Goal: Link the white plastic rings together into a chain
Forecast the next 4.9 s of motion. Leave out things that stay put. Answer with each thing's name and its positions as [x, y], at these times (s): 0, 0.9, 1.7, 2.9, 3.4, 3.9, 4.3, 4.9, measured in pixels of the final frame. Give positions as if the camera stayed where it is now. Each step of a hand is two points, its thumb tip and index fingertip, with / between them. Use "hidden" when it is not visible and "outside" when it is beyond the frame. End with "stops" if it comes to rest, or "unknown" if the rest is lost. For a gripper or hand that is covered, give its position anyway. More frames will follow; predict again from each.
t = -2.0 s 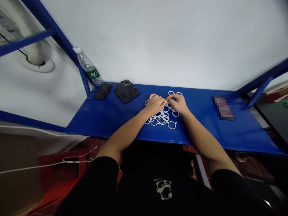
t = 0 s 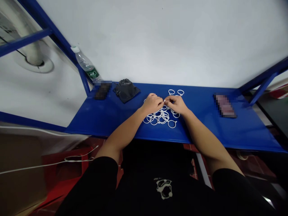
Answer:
white plastic ring: [164, 105] [171, 98] hidden hidden hidden hidden hidden hidden
white plastic ring: hidden [164, 108] [161, 99] [172, 97] hidden hidden hidden hidden
white plastic ring: hidden hidden hidden [154, 103] [163, 101] [165, 99] [167, 96] [172, 97]
white plastic ring: hidden hidden hidden hidden hidden hidden [156, 106] [160, 100]
left hand: [163, 101]/[160, 106] [164, 105]/[164, 103] [160, 95]/[162, 95] [154, 101]/[155, 103] [162, 99]/[160, 102] [161, 98]/[159, 101] [155, 104]/[155, 104] [160, 99]/[161, 100]
right hand: [165, 102]/[165, 103] [174, 95]/[172, 91] [163, 101]/[162, 102] [170, 97]/[167, 94] [166, 98]/[162, 98] [167, 96]/[163, 95] [170, 95]/[165, 91] [175, 95]/[169, 93]

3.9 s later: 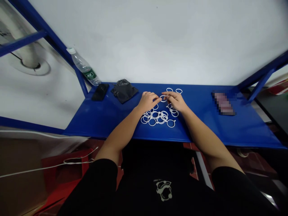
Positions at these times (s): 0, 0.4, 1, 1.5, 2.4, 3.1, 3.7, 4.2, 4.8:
white plastic ring: [163, 98] [165, 96] [170, 97] hidden hidden hidden hidden hidden hidden
white plastic ring: hidden [155, 106] [158, 100] [161, 103] [163, 102] [170, 100] hidden hidden hidden
white plastic ring: hidden hidden hidden hidden [145, 101] [146, 101] [161, 102] [168, 93] [170, 94]
left hand: [160, 98]/[158, 101] [153, 104]/[154, 104] [159, 99]/[159, 100] [161, 99]/[162, 100] [162, 100]/[163, 100] [144, 100]/[145, 99] [160, 99]/[159, 101] [160, 104]/[159, 101] [159, 101]/[160, 102]
right hand: [165, 96]/[161, 95] [168, 94]/[163, 91] [174, 94]/[167, 93] [165, 100]/[162, 98] [165, 101]/[162, 101] [173, 94]/[170, 89] [164, 100]/[160, 100] [170, 95]/[166, 92] [162, 101]/[159, 102]

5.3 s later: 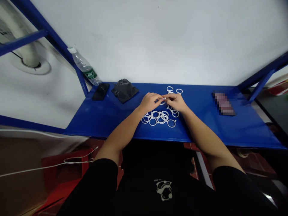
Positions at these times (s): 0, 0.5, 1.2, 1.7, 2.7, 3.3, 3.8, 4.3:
white plastic ring: [162, 101] [164, 102] [170, 97] hidden hidden hidden hidden hidden
white plastic ring: hidden hidden [164, 98] [161, 100] [162, 101] [165, 98] [169, 102] hidden
white plastic ring: hidden hidden hidden hidden [161, 108] [161, 109] [162, 102] [162, 102]
left hand: [161, 100]/[162, 100] [163, 103]/[163, 103] [160, 99]/[160, 97] [162, 103]/[162, 101] [161, 102]/[160, 105] [163, 109]/[163, 103] [160, 99]/[160, 101] [162, 99]/[161, 101]
right hand: [165, 101]/[160, 99] [168, 101]/[163, 100] [171, 97]/[167, 94] [166, 102]/[165, 102] [165, 102]/[161, 102] [168, 97]/[164, 93] [167, 95]/[165, 94] [164, 100]/[162, 100]

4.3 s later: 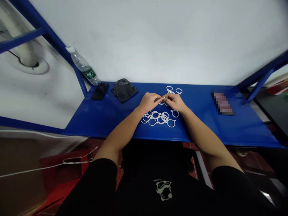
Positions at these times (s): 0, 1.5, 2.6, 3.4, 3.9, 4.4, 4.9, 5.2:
white plastic ring: hidden hidden hidden [157, 108] [161, 102] [163, 103] [168, 94] [169, 95]
left hand: [162, 99]/[161, 100] [163, 102]/[160, 105] [163, 102]/[162, 104] [160, 106]/[158, 107] [162, 100]/[160, 101] [163, 101]/[161, 102] [163, 102]/[160, 100] [157, 104]/[156, 105]
right hand: [164, 99]/[162, 100] [166, 100]/[162, 99] [167, 99]/[163, 100] [165, 99]/[162, 99] [163, 101]/[162, 103] [164, 101]/[163, 104] [170, 95]/[165, 94] [171, 93]/[169, 93]

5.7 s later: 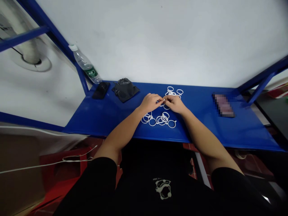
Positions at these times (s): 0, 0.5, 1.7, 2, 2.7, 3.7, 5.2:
white plastic ring: [162, 103] [168, 96] hidden hidden hidden hidden hidden
white plastic ring: hidden [164, 119] [161, 98] [163, 99] [164, 99] [169, 96] hidden
white plastic ring: hidden hidden [162, 114] [162, 114] [162, 114] [163, 112] [166, 99]
left hand: [162, 101]/[161, 102] [164, 106]/[164, 104] [160, 98]/[161, 96] [164, 98]/[164, 99] [163, 98]/[159, 105] [162, 110]/[159, 111] [159, 107]/[159, 109]
right hand: [165, 101]/[162, 103] [172, 95]/[168, 93] [162, 101]/[162, 102] [165, 98]/[163, 100] [167, 100]/[159, 96] [173, 94]/[168, 91] [169, 98]/[165, 97]

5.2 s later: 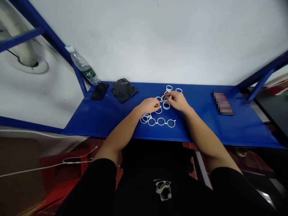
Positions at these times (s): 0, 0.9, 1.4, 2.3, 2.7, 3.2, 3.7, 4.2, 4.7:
white plastic ring: [158, 110] [163, 100] [164, 98] hidden hidden hidden hidden hidden hidden
white plastic ring: hidden [148, 109] [148, 107] [161, 100] [163, 101] [163, 102] [165, 98] [168, 95] hidden
white plastic ring: hidden hidden hidden hidden hidden hidden [142, 112] [143, 111] [158, 102]
white plastic ring: hidden hidden hidden hidden hidden hidden [148, 112] [148, 112] [156, 112]
left hand: [158, 106]/[158, 108] [160, 100]/[158, 99] [151, 105]/[149, 106] [159, 99]/[158, 102] [161, 102]/[158, 106] [162, 104]/[159, 108] [158, 101]/[158, 101] [148, 110]/[148, 110] [157, 99]/[160, 98]
right hand: [168, 97]/[164, 96] [166, 98]/[162, 97] [167, 96]/[163, 95] [161, 101]/[163, 102] [163, 102]/[163, 104] [165, 105]/[165, 106] [169, 99]/[163, 98] [172, 94]/[170, 89] [168, 96]/[165, 92]

